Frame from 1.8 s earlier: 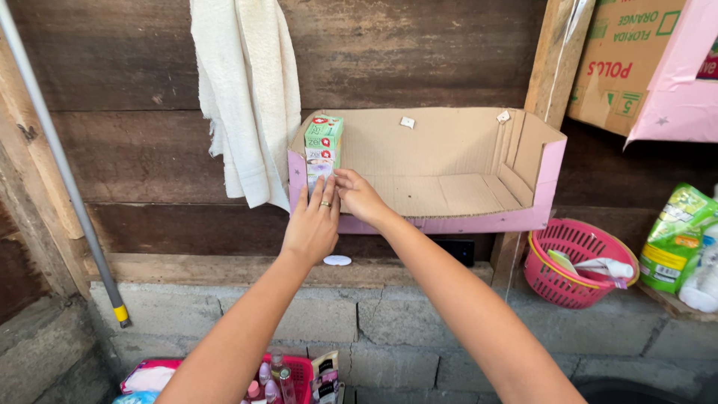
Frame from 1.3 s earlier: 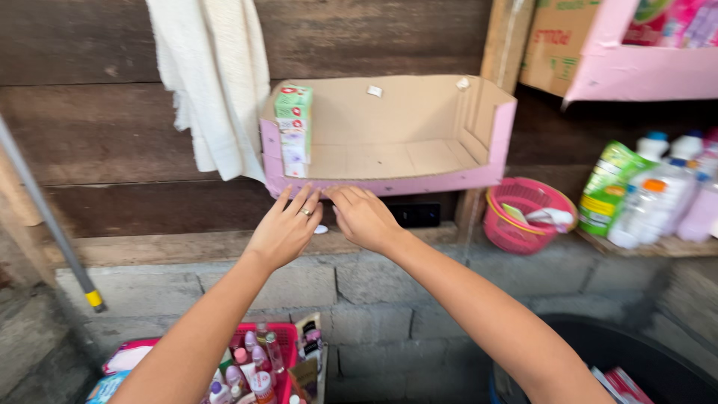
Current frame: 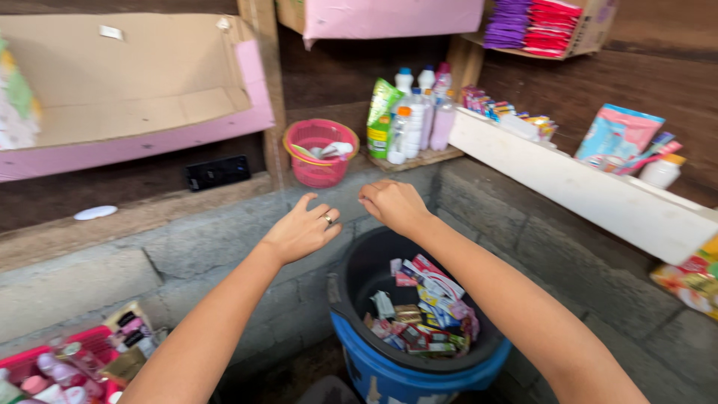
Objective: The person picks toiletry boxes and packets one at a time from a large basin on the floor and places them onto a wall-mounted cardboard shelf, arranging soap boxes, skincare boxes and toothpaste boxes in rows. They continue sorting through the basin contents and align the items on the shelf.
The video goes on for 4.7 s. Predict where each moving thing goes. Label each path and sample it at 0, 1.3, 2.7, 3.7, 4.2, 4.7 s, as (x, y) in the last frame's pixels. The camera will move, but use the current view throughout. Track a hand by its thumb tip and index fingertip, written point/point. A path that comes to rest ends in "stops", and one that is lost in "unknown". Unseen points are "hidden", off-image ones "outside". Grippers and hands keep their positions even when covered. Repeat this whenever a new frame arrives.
left hand: (326, 234)/(333, 227) (420, 247)/(408, 243) (413, 271)/(413, 264) (407, 326)/(407, 312) (407, 336)/(405, 319) (395, 322)/(384, 311)
right hand: (365, 205)/(364, 198) (463, 216)/(465, 215) (436, 254)/(435, 250) (445, 314)/(443, 312) (439, 316)/(436, 306) (424, 319)/(422, 312)

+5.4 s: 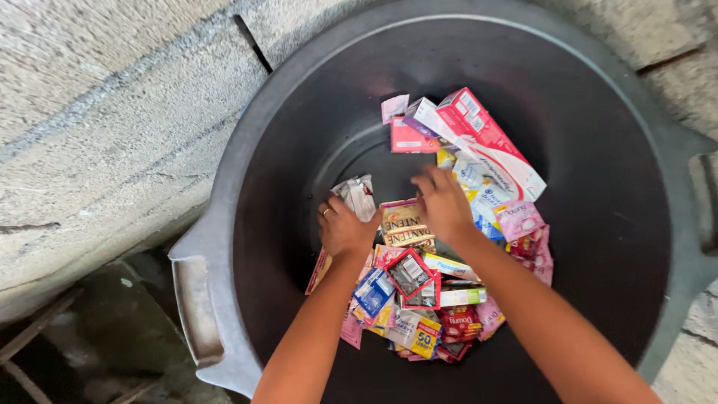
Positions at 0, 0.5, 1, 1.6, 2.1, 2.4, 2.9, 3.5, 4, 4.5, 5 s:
white and magenta soap packet: (357, 196) (357, 197) (354, 201) (355, 189) (372, 194) (363, 192) (396, 187) (454, 200) (433, 218) hidden hidden
pink Zen soap box: (412, 137) (396, 131) (393, 142) (400, 153) (433, 180) (457, 189) (485, 202) (629, 249) outside hidden hidden
left hand: (381, 211)/(331, 196) (383, 211)/(328, 193) (377, 217)/(325, 193) (372, 194)/(342, 183) (371, 195)/(375, 182) (385, 207)/(380, 189) (422, 219)/(403, 190) (516, 285)/(475, 216) outside/(501, 276) unknown
right hand: (421, 199)/(416, 179) (404, 161)/(386, 132) (406, 144)/(394, 119) (403, 158)/(402, 129) (464, 157)/(418, 155) (452, 196)/(440, 166) (480, 219)/(490, 182) (609, 294)/(628, 224) outside unknown

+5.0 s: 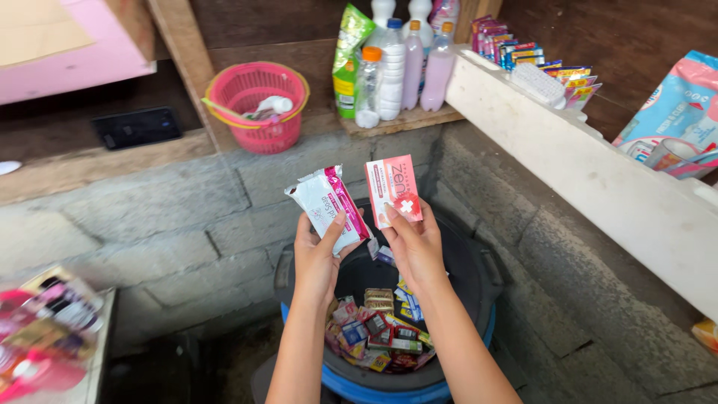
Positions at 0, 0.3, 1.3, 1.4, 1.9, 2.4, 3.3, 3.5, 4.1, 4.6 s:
white and magenta soap packet: (331, 210) (300, 238) outside outside outside outside outside outside outside outside
pink Zen soap box: (394, 191) (370, 228) outside outside outside outside outside outside outside outside
left hand: (341, 215)/(333, 204) (310, 243)/(301, 229) outside outside outside outside outside outside outside outside
right hand: (393, 211)/(401, 194) (373, 229)/(375, 210) (60, 248)/(67, 248) (23, 250)/(30, 251) outside outside outside outside outside outside

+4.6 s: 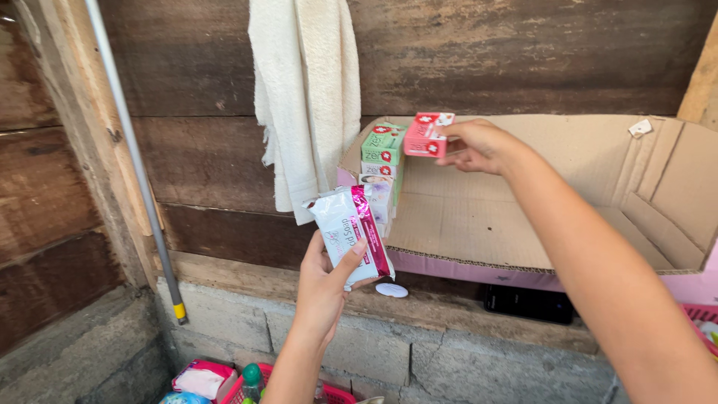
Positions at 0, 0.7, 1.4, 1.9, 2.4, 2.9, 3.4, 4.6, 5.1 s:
white and magenta soap packet: (351, 235) (370, 245) (372, 247) (423, 244) (444, 208) (423, 219) (409, 223) stops
pink Zen soap box: (429, 135) (419, 198) stops
left hand: (360, 242)/(354, 223) (380, 252)/(371, 233) (383, 256)/(373, 234) (430, 252)/(428, 235) (405, 191)/(424, 194) (400, 246)/(396, 235) (389, 254)/(387, 241) (413, 320)/(385, 315) (442, 365)/(403, 368)
right hand: (439, 131)/(436, 138) (424, 193)/(431, 203) (436, 186)/(445, 181) (441, 263)/(436, 265) (464, 215)/(462, 223) (429, 218)/(436, 226) (412, 226)/(414, 230) (456, 274)/(489, 274) (535, 342)/(581, 353)

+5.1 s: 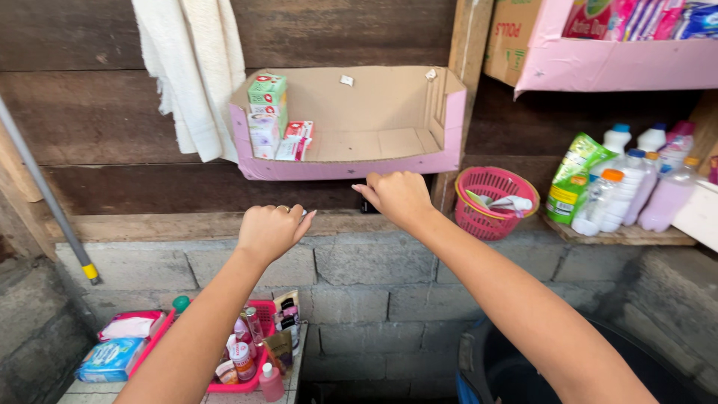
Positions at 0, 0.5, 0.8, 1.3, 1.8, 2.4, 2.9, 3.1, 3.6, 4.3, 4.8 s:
red and white Pepsodent toothpaste box: hidden hidden (608, 393) (608, 393) (608, 393) (608, 393) (608, 393) (608, 393) (603, 392) (596, 395) (561, 394)
left hand: (312, 214)/(290, 222) (404, 230)/(382, 228) (486, 255)/(475, 244) (601, 324)/(586, 312) (630, 354)/(615, 342) (602, 344)/(591, 335) (584, 373)/(575, 366) (575, 391)/(567, 384) outside outside (561, 396)/(554, 403)
right hand: (357, 189)/(380, 192) (461, 212)/(451, 192) (553, 229)/(541, 211) (677, 297)/(674, 291) (694, 340)/(691, 331) (641, 339)/(642, 337) (643, 376)/(640, 372) (642, 401)/(643, 393) outside/(632, 401) outside outside

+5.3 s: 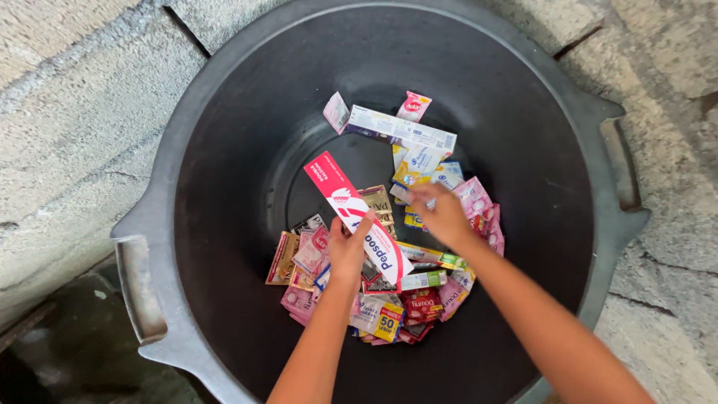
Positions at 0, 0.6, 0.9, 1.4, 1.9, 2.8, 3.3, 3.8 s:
red and white Pepsodent toothpaste box: (358, 218) (352, 229) (351, 227) (333, 204) (294, 219) hidden hidden hidden
purple and white Pepsodent toothpaste box: (402, 130) (385, 126) (383, 126) (371, 167) (417, 188) hidden hidden hidden
left hand: (370, 214)/(360, 211) (364, 225)/(350, 222) (364, 224)/(351, 221) (344, 201)/(333, 188) (236, 222)/(314, 206) unknown
right hand: (412, 201)/(412, 193) (409, 157)/(421, 121) (405, 154)/(418, 132) (381, 191)/(383, 180) (417, 219)/(393, 157) unknown

